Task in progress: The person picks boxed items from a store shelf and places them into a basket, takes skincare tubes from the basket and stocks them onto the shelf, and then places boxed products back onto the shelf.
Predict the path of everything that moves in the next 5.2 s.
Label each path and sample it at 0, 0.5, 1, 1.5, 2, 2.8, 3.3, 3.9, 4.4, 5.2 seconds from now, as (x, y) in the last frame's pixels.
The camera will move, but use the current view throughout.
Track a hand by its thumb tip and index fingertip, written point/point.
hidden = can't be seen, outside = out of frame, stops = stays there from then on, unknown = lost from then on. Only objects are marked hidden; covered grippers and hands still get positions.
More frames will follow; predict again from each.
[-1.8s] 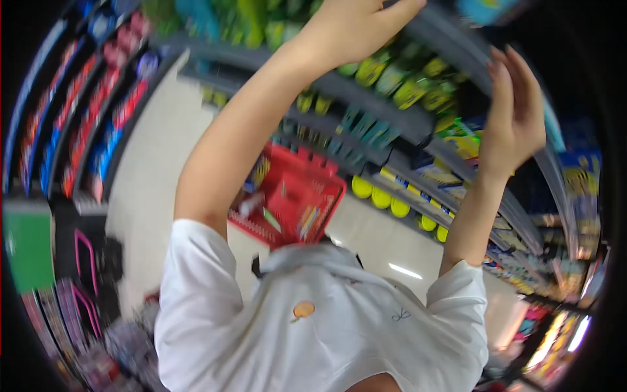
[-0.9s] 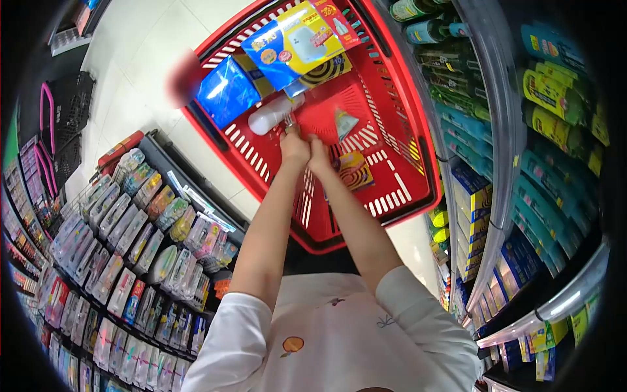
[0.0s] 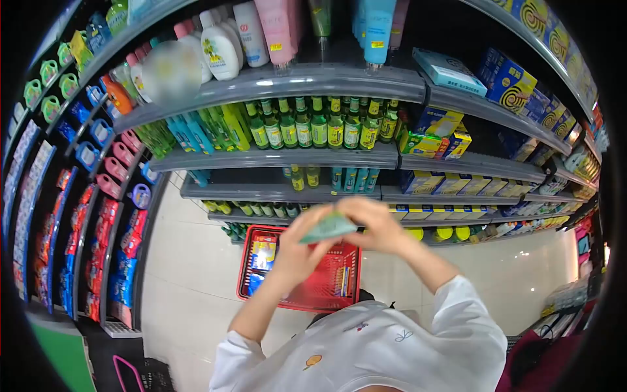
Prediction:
green skincare tube: (328, 227) (317, 18) (322, 12) (324, 11) (327, 11) (328, 12) (324, 12) hidden hidden (322, 17)
green skincare tube: (312, 265) (312, 265) (312, 265) (312, 265) (312, 265) (312, 265) (312, 265) (312, 265) (312, 265) (330, 235)
left hand: (333, 234)/(329, 210) (331, 44)/(314, 29) (324, 41)/(309, 30) (334, 38)/(319, 25) (323, 35)/(329, 38) (321, 28)/(329, 34) (319, 26)/(327, 33) (290, 236)/(300, 233) (310, 273)/(304, 268) (337, 238)/(320, 219)
right hand: (342, 234)/(339, 211) (330, 49)/(336, 41) (320, 53)/(322, 49) (318, 50)/(322, 43) (314, 45)/(317, 42) (319, 41)/(320, 44) (319, 40)/(319, 45) (310, 235)/(304, 226) (313, 250)/(310, 261) (350, 244)/(334, 212)

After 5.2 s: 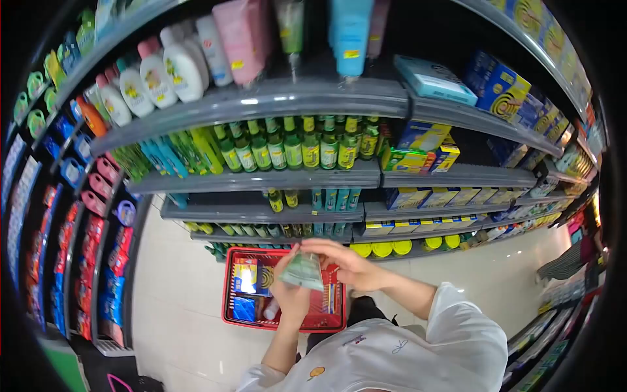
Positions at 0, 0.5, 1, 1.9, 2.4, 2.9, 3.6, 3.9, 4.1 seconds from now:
green skincare tube: (303, 270) (422, 160) (450, 49) (388, 19) (404, 20) (377, 15) (287, 20) (288, 18) (284, 22)
left hand: (313, 271)/(294, 251) (405, 161)/(381, 130) (425, 69)/(407, 47) (377, 50)/(360, 41) (403, 60)/(386, 46) (360, 47)/(336, 19) (290, 58)/(270, 36) (286, 59)/(269, 37) (285, 61)/(269, 38)
right hand: (325, 279)/(306, 247) (435, 185)/(440, 122) (432, 78)/(425, 48) (388, 50)/(378, 50) (405, 53)/(395, 48) (375, 75)/(377, 23) (283, 46)/(288, 51) stops

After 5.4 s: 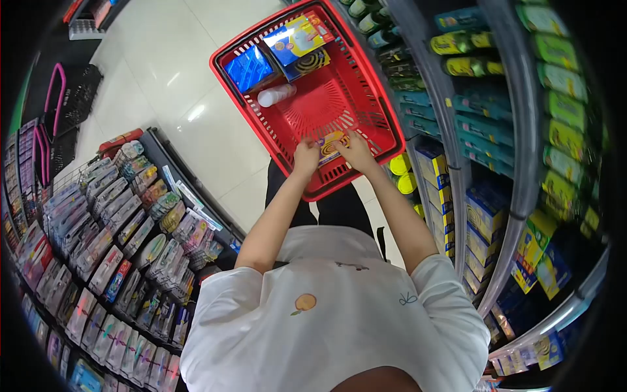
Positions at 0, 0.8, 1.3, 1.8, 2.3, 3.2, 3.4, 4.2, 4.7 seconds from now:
blue and yellow mosquito coil box: (330, 147) (343, 143) (394, 254) (387, 308) (463, 334) (514, 291) (513, 288) stops
left hand: (319, 145)/(313, 140) (328, 165)/(328, 152) (366, 258)/(363, 233) (371, 295)/(381, 284) (445, 333)/(458, 334) (502, 294)/(518, 287) (499, 291)/(516, 284) (391, 285)/(392, 280) (358, 295)/(355, 290)
right hand: (334, 144)/(343, 129) (341, 167)/(362, 141) (372, 268)/(398, 238) (369, 319)/(385, 311) (431, 337)/(449, 338) (496, 299)/(509, 298) (495, 298)/(508, 295) (402, 286)/(401, 281) (359, 291)/(356, 286)

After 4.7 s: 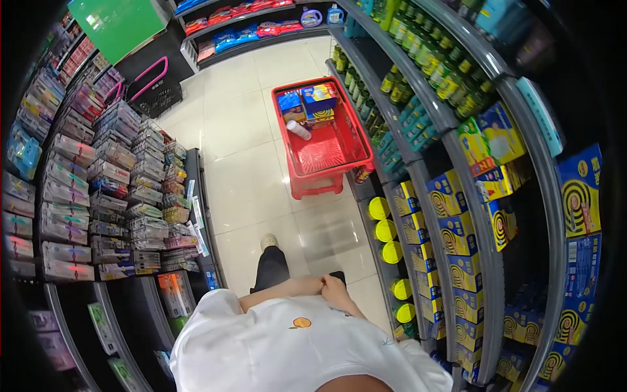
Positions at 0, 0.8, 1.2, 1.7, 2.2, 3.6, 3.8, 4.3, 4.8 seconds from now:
yellow and blue electric mosquito repellent box: (318, 95) (318, 95) (318, 95) (317, 96) (315, 94) (372, 284) (415, 284) (516, 252) (519, 286)
left hand: (320, 293)/(319, 291) (259, 192)/(262, 193) (268, 150)/(272, 154) (305, 87)/(308, 94) (309, 89)/(313, 93) (328, 259)/(354, 252) (368, 265)/(396, 252) (478, 243)/(499, 223) (502, 280)/(519, 256)
right hand: (323, 283)/(320, 280) (253, 175)/(256, 176) (267, 137)/(267, 139) (317, 87)/(332, 94) (318, 79)/(333, 86) (325, 298)/(354, 326) (363, 305)/(394, 331) (473, 293)/(505, 296) (495, 313)/(515, 311)

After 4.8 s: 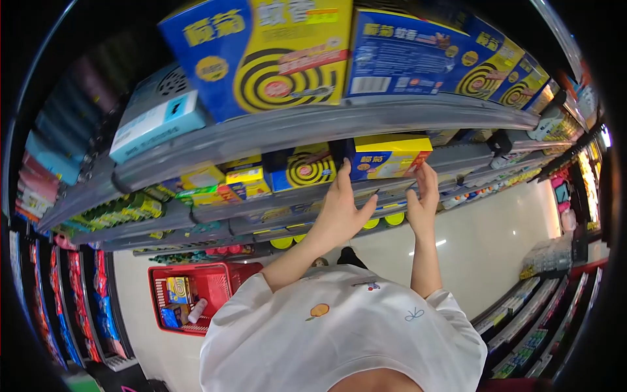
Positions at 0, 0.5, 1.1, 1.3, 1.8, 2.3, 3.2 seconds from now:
blue box with yellow sides: (171, 317) (171, 317) (171, 317) (171, 317) (171, 317) (171, 317) (153, 317)
left hand: (370, 197)/(347, 162) (389, 180)/(366, 161) (364, 249)/(338, 220) (314, 309)/(287, 290) (227, 333)/(208, 319) (172, 328)/(164, 324) (158, 327)/(146, 319)
right hand: (412, 192)/(420, 161) (420, 174)/(427, 148) (403, 208)/(402, 190) (322, 281)/(312, 273) (209, 325)/(198, 320) (183, 312)/(184, 311) (173, 311)/(175, 311)

